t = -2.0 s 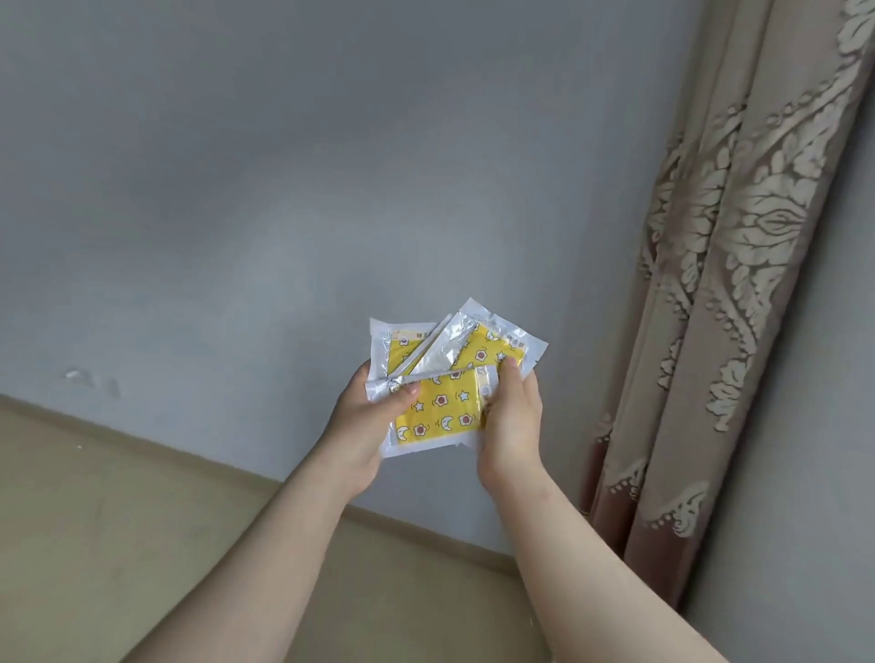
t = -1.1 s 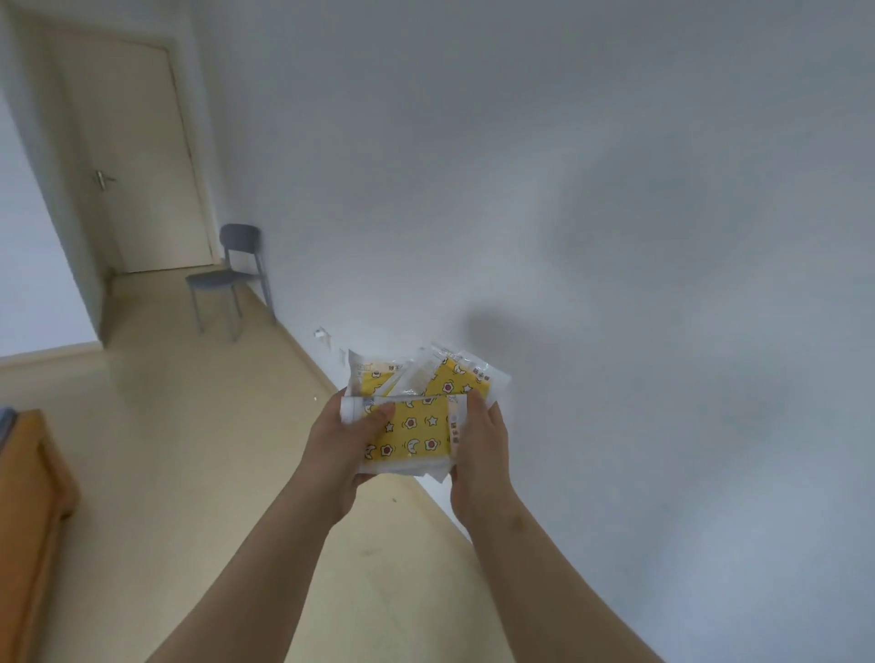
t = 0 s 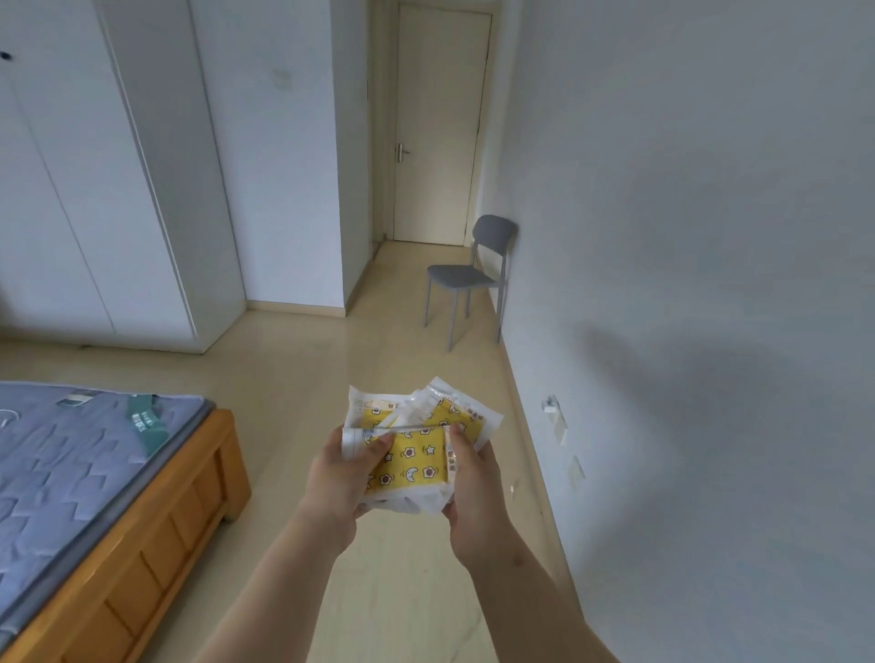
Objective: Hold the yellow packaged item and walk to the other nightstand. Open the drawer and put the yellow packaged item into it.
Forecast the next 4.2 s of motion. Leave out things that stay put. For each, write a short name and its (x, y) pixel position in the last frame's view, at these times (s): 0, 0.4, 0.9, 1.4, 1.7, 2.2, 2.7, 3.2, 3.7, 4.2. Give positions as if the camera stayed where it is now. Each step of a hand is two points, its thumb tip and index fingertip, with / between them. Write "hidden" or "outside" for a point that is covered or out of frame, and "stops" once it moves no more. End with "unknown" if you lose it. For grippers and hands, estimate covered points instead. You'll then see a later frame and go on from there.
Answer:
stack of yellow packets: (414, 448) (367, 317) (346, 249) (297, 217) (256, 209) (171, 201) (43, 195) outside outside outside
left hand: (391, 437)/(380, 425) (353, 311)/(347, 307) (335, 247)/(331, 247) (289, 215)/(285, 216) (248, 207)/(243, 209) (162, 200)/(159, 201) (31, 190)/(26, 192) outside outside outside
right hand: (448, 429)/(446, 421) (389, 306)/(385, 301) (359, 241)/(356, 239) (308, 210)/(306, 210) (266, 202)/(263, 202) (176, 193)/(173, 196) (50, 188)/(44, 192) outside outside outside

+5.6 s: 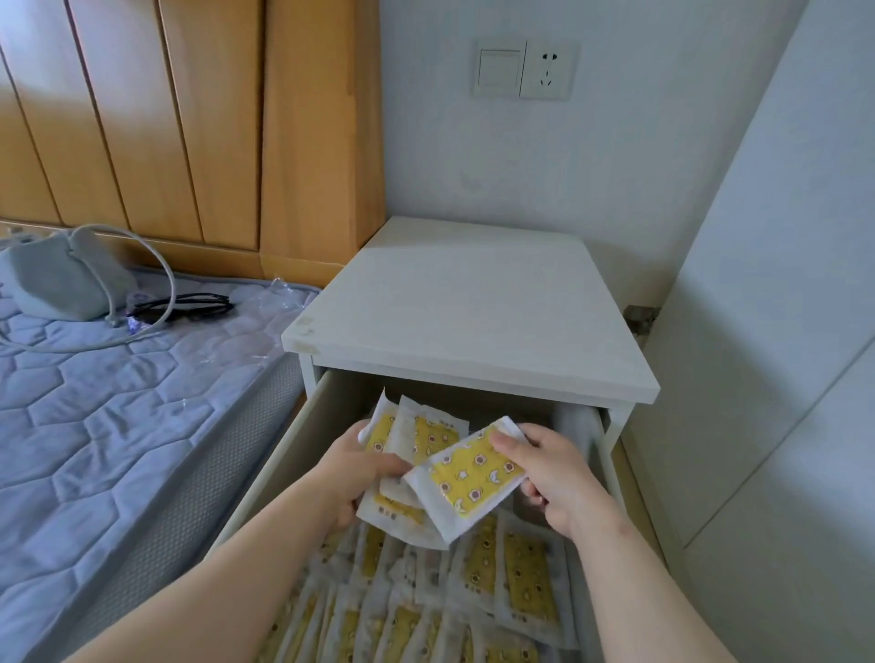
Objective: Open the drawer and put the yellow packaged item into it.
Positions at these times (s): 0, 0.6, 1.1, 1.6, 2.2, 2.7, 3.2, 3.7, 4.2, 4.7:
stack of yellow packets: (435, 468) (441, 474) (437, 463) (433, 465) (427, 457) (431, 466) (429, 459) (438, 464) (489, 447) (495, 465)
left hand: (417, 471)/(399, 428) (435, 453)/(434, 435) (423, 454)/(415, 414) (430, 469)/(415, 419) (404, 426)/(382, 389) (382, 412)/(390, 405) (376, 418)/(348, 401) (387, 423)/(400, 424) (453, 426)/(436, 424) (455, 432)/(443, 432)
right hand: (493, 435)/(490, 440) (470, 434)/(470, 447) (463, 443)/(468, 449) (457, 441)/(467, 439) (458, 459)/(471, 460) (453, 454)/(455, 452) (465, 428)/(453, 429) (455, 438)/(452, 437) (510, 421)/(512, 427) (513, 442)/(512, 447)

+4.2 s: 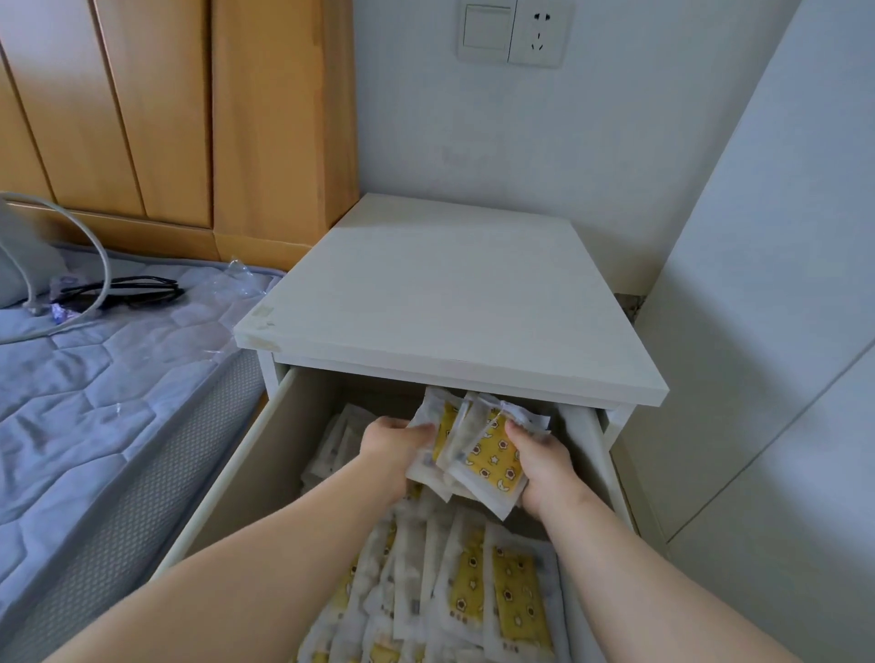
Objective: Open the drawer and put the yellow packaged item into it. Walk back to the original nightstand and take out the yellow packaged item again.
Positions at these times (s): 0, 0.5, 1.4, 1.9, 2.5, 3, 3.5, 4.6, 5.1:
stack of yellow packets: (476, 448) (480, 465) (470, 473) (468, 464) (523, 577) hidden hidden hidden hidden
left hand: (437, 427)/(417, 426) (438, 431)/(425, 430) (471, 454)/(465, 423) (446, 441)/(441, 411) (256, 464)/(270, 414) unknown
right hand: (499, 420)/(501, 427) (500, 440)/(499, 446) (481, 425)/(491, 437) (488, 418)/(492, 409) (356, 460)/(346, 463) unknown

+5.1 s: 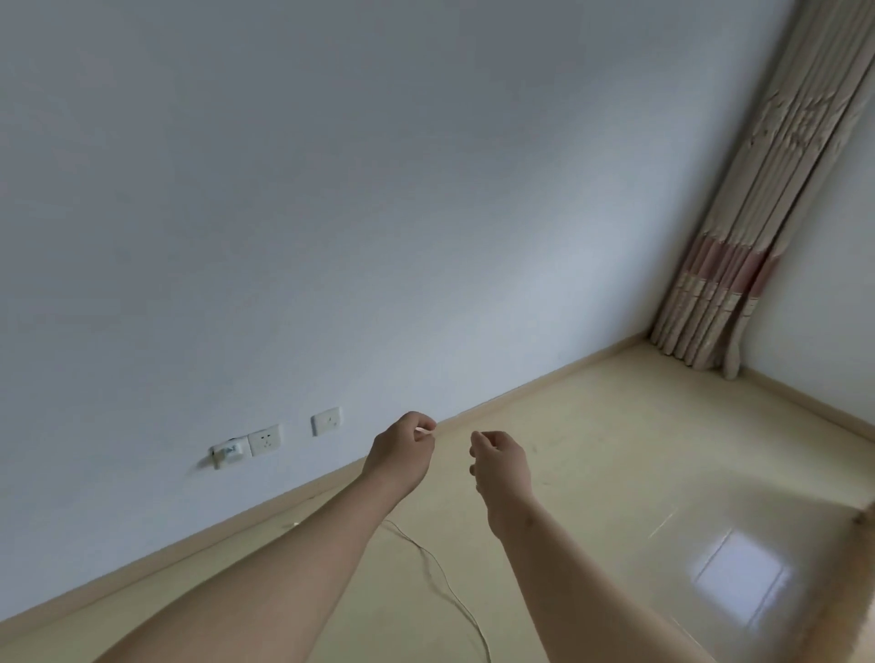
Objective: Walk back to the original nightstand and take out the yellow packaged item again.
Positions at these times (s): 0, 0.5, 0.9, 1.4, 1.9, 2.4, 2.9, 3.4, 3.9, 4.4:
left hand: (423, 432)/(437, 425) (485, 315)/(494, 315) (581, 267)/(587, 267) (662, 244)/(667, 244) (748, 247)/(752, 245) (855, 264)/(860, 265) outside outside outside outside
right hand: (481, 440)/(469, 446) (520, 333)/(513, 336) (602, 280)/(596, 282) (678, 255)/(674, 255) (765, 257)/(761, 255) outside/(872, 273) outside outside outside outside

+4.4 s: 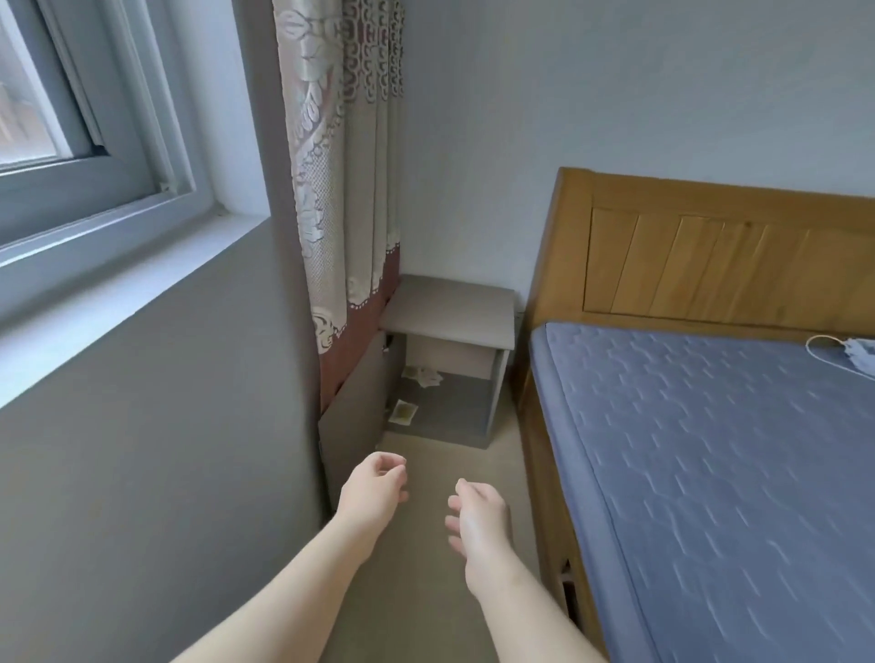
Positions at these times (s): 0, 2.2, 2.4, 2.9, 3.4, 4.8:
yellow patterned packet: (412, 372) (412, 372) (412, 372) (409, 373) (412, 383) (416, 389)
white-backed yellow packets: (429, 377) (429, 377) (424, 376) (425, 381) (429, 386) (427, 405)
left hand: (393, 476)/(405, 468) (408, 413)/(404, 403) (410, 405)/(405, 396) (411, 404)/(407, 395) (408, 406)/(406, 398) (405, 408)/(401, 406)
right hand: (460, 495)/(451, 498) (425, 393)/(426, 394) (421, 387)/(424, 382) (409, 385)/(414, 370) (419, 399)/(418, 386) (419, 417)/(426, 400)

